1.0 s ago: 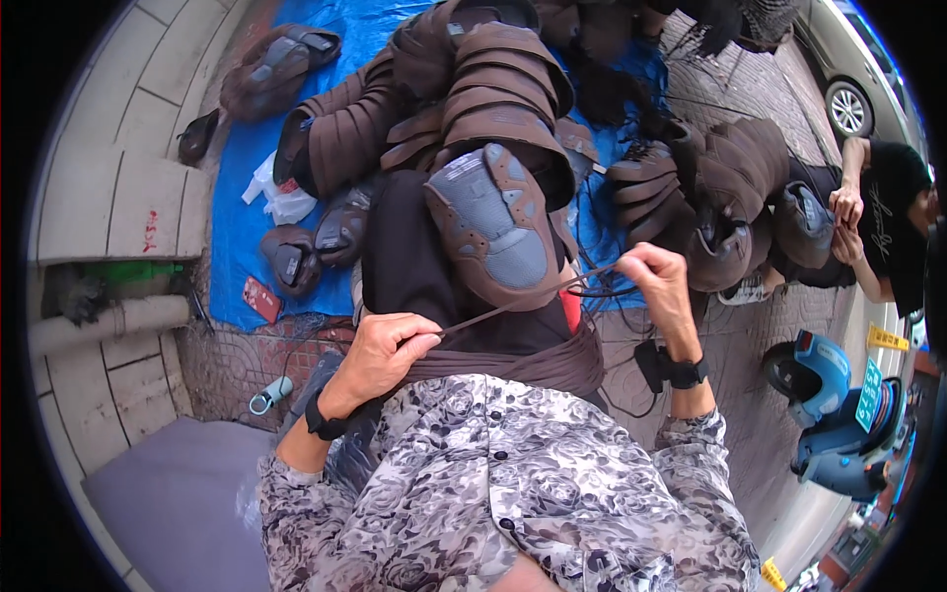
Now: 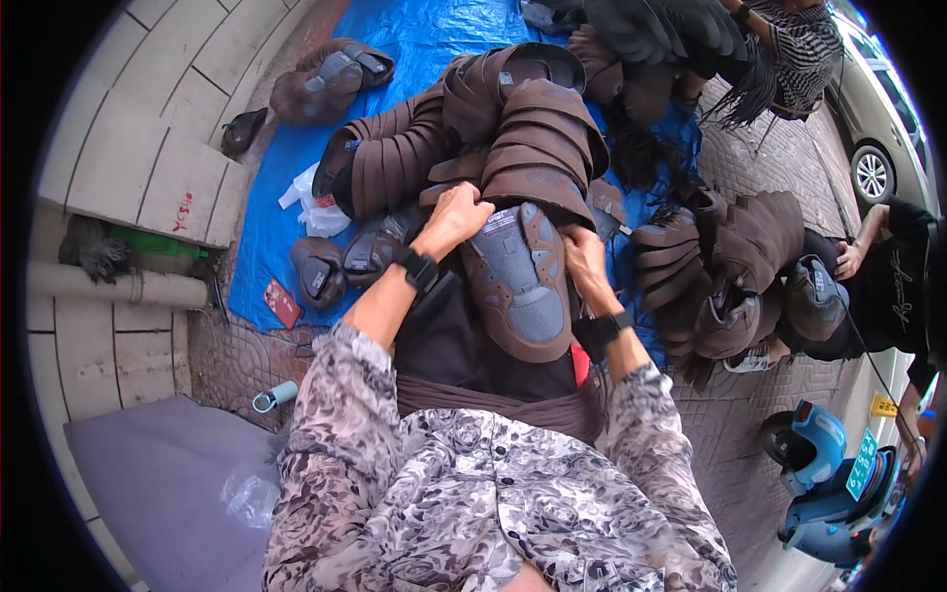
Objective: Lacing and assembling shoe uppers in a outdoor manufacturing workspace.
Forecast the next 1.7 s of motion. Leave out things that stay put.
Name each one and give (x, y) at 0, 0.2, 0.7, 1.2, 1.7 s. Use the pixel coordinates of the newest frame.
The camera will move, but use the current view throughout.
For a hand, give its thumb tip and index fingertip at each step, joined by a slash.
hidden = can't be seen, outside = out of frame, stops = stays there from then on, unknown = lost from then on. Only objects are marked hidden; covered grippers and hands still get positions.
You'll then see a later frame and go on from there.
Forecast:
brown and gray shoe upper: (521, 281) (514, 281) (506, 300) (511, 289) (512, 287)
nested stack of brown shoe uppers: (543, 151) (543, 151) (561, 168) (554, 164) (554, 164)
left hand: (488, 202)/(472, 195) (493, 201)/(475, 206) (519, 204)/(504, 200) (481, 202)/(470, 195) (492, 298)/(490, 304)
right hand: (561, 232)/(557, 232) (542, 205)/(531, 204) (537, 222)/(538, 219) (585, 262)/(580, 258) (538, 299)/(535, 291)

